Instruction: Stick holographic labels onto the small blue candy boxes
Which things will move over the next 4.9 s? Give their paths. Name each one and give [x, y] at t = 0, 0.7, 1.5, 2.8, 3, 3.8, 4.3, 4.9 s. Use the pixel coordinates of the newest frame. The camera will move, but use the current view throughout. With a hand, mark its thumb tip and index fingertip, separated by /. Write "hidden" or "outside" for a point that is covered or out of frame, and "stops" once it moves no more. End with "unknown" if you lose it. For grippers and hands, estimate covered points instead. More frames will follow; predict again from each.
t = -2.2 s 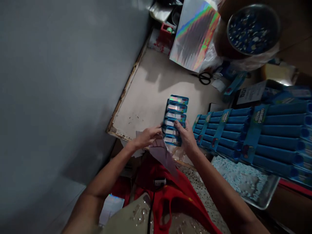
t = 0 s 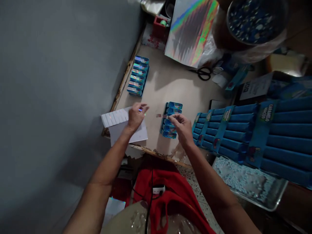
mostly used white label sheet: [125, 127] [125, 127] [125, 127] [125, 127] [131, 129] [132, 136] [130, 134] [133, 134]
holographic label strip: [141, 110] [171, 105] [173, 104] stops
holographic label strip: [162, 116] [174, 115] [178, 114] [174, 112] stops
left hand: [147, 105]/[147, 107] [169, 102]/[168, 103] [170, 103]/[168, 108] [147, 107]/[143, 104] [137, 115]/[134, 110] [137, 116]/[138, 117] [138, 117]/[139, 117] [140, 118]/[141, 118]
right hand: [168, 116]/[169, 120] [176, 103]/[176, 106] [178, 102]/[184, 105] [179, 109]/[187, 110] [163, 111]/[165, 112] [147, 125]/[141, 120] [145, 122]/[144, 123] [146, 125]/[145, 126]

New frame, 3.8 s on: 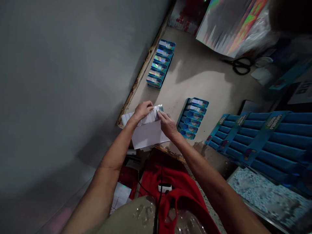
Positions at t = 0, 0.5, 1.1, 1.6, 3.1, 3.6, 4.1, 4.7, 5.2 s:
mostly used white label sheet: [146, 128] [144, 126] [147, 127] [147, 129] [145, 119] stops
holographic label strip: hidden hidden hidden hidden [188, 119] [190, 112] [195, 113] stops
holographic label strip: hidden hidden hidden hidden hidden hidden [199, 124] [191, 120] [188, 121]
left hand: [153, 108]/[153, 109] [154, 109]/[155, 109] [156, 110]/[156, 110] [160, 111]/[158, 111] [185, 114]/[180, 116] [187, 109]/[185, 111] [187, 113]/[182, 112] [186, 117]/[182, 120] [188, 117]/[179, 120]
right hand: [162, 119]/[156, 113] [160, 115]/[160, 116] stops

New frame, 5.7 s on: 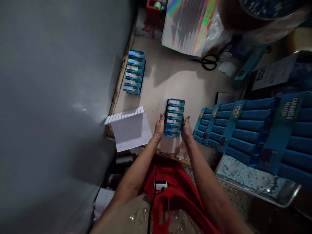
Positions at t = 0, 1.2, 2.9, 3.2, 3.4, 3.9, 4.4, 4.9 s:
pack of small blue candy boxes: [174, 118] [186, 109] stops
mostly used white label sheet: [130, 129] [123, 137] hidden hidden hidden hidden hidden hidden
full holographic label sheet: [189, 22] [189, 22] [166, 140] [175, 135] [178, 135] [176, 130] [173, 126] [167, 141]
left hand: [164, 113]/[169, 113] [103, 147]/[103, 150] [134, 112]/[130, 110] [157, 108]/[156, 105] [161, 108]/[159, 107] [162, 108]/[159, 108] [144, 112]/[143, 113] [173, 124]/[175, 114]
right hand: [190, 115]/[179, 112] [184, 61]/[177, 70] [171, 157]/[171, 155] unknown

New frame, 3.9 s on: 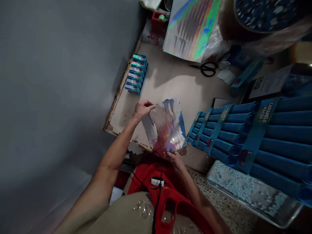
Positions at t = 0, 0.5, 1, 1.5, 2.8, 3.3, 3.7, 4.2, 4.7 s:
full holographic label sheet: [164, 127] [160, 122] [151, 133] [155, 128] [161, 128] [164, 132] [161, 134] [157, 131] [156, 132]
left hand: [155, 107]/[153, 107] [139, 109]/[138, 110] [163, 122]/[166, 112] [164, 116]/[162, 114] [170, 117]/[168, 116] [163, 118]/[160, 118] [159, 119]/[159, 116] [157, 116]/[156, 116] [154, 116]/[153, 117]
right hand: [166, 153]/[168, 151] [170, 148]/[171, 149] [165, 120]/[164, 120] [172, 115]/[173, 112] [174, 115]/[172, 117] [170, 115]/[168, 118] [163, 115]/[162, 120] [159, 116]/[158, 119] [157, 116]/[156, 119]

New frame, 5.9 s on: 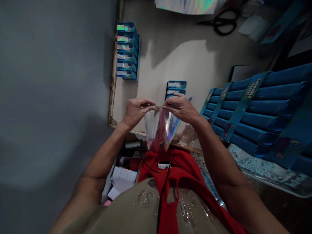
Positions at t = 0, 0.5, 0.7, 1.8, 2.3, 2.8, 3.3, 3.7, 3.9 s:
full holographic label sheet: [162, 127] [163, 128] [164, 130] [143, 125] [127, 129] [131, 126] [134, 117] [134, 114] [134, 114]
left hand: [158, 107]/[155, 106] [156, 106]/[155, 106] [158, 106]/[156, 106] [123, 103]/[122, 107] [100, 103]/[102, 106] [105, 103]/[106, 108] [106, 90]/[106, 96] [138, 95]/[137, 94] [159, 112]/[160, 108]
right hand: [162, 107]/[164, 111] [162, 104]/[160, 108] [165, 105]/[164, 107] [135, 106]/[133, 102] [106, 104]/[103, 99] [111, 117]/[107, 109] [113, 122]/[116, 124] [168, 111]/[171, 114] [172, 115]/[174, 117]

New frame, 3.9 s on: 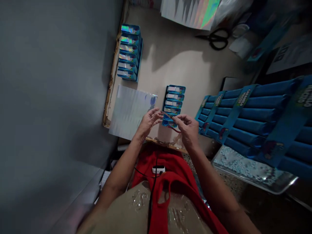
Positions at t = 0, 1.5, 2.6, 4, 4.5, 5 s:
pack of small blue candy boxes: [173, 106] [173, 106] [173, 106] [174, 109] [135, 60] [119, 36]
holographic label strip: [175, 89] [175, 89] [175, 89] [175, 92] [132, 23] [119, 4]
holographic label strip: [173, 96] [173, 96] [173, 96] [174, 99] [132, 40] [118, 17]
holographic label strip: [172, 103] [172, 103] [172, 103] [173, 106] [133, 56] [117, 30]
holographic label strip: [170, 110] [170, 110] [170, 110] [172, 113] [133, 70] [116, 42]
holographic label strip: [167, 115] [170, 119] [170, 118] [172, 119] [131, 81] [115, 54]
holographic label strip: [174, 129] hidden [171, 132] [171, 126] [130, 92] [114, 65]
left hand: [161, 114]/[160, 110] [166, 116]/[163, 118] [166, 128]/[163, 126] [168, 107]/[162, 104] [126, 58]/[125, 58] [99, 64]/[103, 68]

